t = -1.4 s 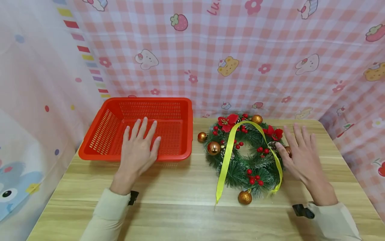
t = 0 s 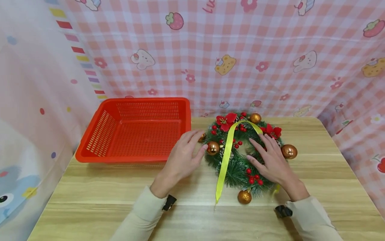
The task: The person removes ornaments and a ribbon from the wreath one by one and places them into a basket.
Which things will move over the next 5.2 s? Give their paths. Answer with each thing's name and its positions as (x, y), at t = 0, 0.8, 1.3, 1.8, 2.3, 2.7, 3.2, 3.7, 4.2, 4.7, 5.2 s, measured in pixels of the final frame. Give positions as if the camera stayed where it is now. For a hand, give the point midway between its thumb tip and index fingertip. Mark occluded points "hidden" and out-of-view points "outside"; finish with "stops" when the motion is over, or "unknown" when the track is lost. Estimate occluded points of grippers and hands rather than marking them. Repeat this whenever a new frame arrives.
large shiny copper bauble: (213, 148) (214, 146) (214, 146) (214, 146) (214, 146) (215, 145) (221, 143) (230, 140) (228, 140) (228, 145) (231, 148)
left hand: (205, 137) (216, 142) (216, 143) (216, 143) (216, 143) (217, 142) (224, 140) (233, 138) (231, 138) (232, 146) (238, 145)
right hand: (245, 147) (245, 146) (255, 143) (266, 150) (262, 154) stops

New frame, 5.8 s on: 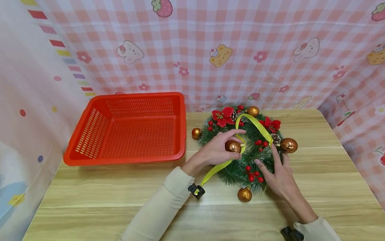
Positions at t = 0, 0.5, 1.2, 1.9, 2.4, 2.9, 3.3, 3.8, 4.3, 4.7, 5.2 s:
large shiny copper bauble: (233, 146) (232, 145) (229, 141) (229, 136) (230, 137) (233, 135) (237, 135) (237, 130) (240, 130) (240, 128) (237, 125)
left hand: (242, 143) (239, 143) (238, 137) (237, 135) (237, 135) (242, 132) (244, 131) (241, 125) (243, 125) (242, 124) (238, 123)

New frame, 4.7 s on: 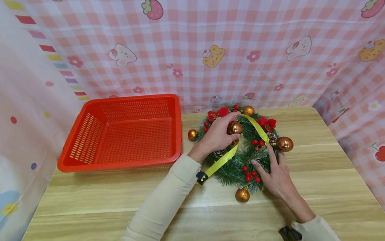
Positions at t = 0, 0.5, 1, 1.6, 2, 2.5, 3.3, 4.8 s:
large shiny copper bauble: (235, 128) (232, 126) (224, 123) (228, 125) (222, 119) (206, 118) (163, 122) (139, 128)
left hand: (238, 124) (234, 123) (228, 120) (231, 122) (224, 117) (207, 115) (165, 119) (140, 125)

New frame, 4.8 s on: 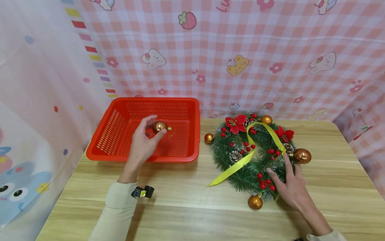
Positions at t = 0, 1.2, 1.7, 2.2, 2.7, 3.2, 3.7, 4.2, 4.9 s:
large shiny copper bauble: (160, 127) (171, 148) stops
left hand: (162, 124) (219, 135) (220, 135) (211, 133) (208, 133) (210, 135) (212, 134) (215, 137) (213, 133)

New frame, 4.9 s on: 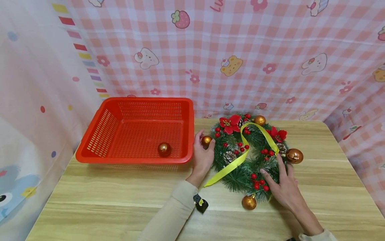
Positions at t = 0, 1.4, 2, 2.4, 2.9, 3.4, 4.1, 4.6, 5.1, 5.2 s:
small satin gold bauble: (206, 141) (214, 137) (207, 132) (195, 129) (174, 124) (156, 122) (139, 121) (134, 123) (143, 137) (156, 157)
left hand: (208, 134) (215, 132) (210, 127) (198, 124) (179, 119) (162, 117) (145, 116) (140, 117) stops

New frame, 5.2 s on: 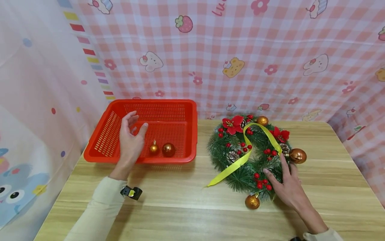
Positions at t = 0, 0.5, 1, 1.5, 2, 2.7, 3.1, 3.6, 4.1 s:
glittery gold bauble: (252, 202) (252, 202) (252, 202) (252, 202) (252, 202) (253, 201) (254, 202) (256, 206) (262, 206)
left hand: (144, 117) (155, 119) (175, 123) (204, 143) (232, 167) (252, 194) (254, 198) (254, 196) (256, 195)

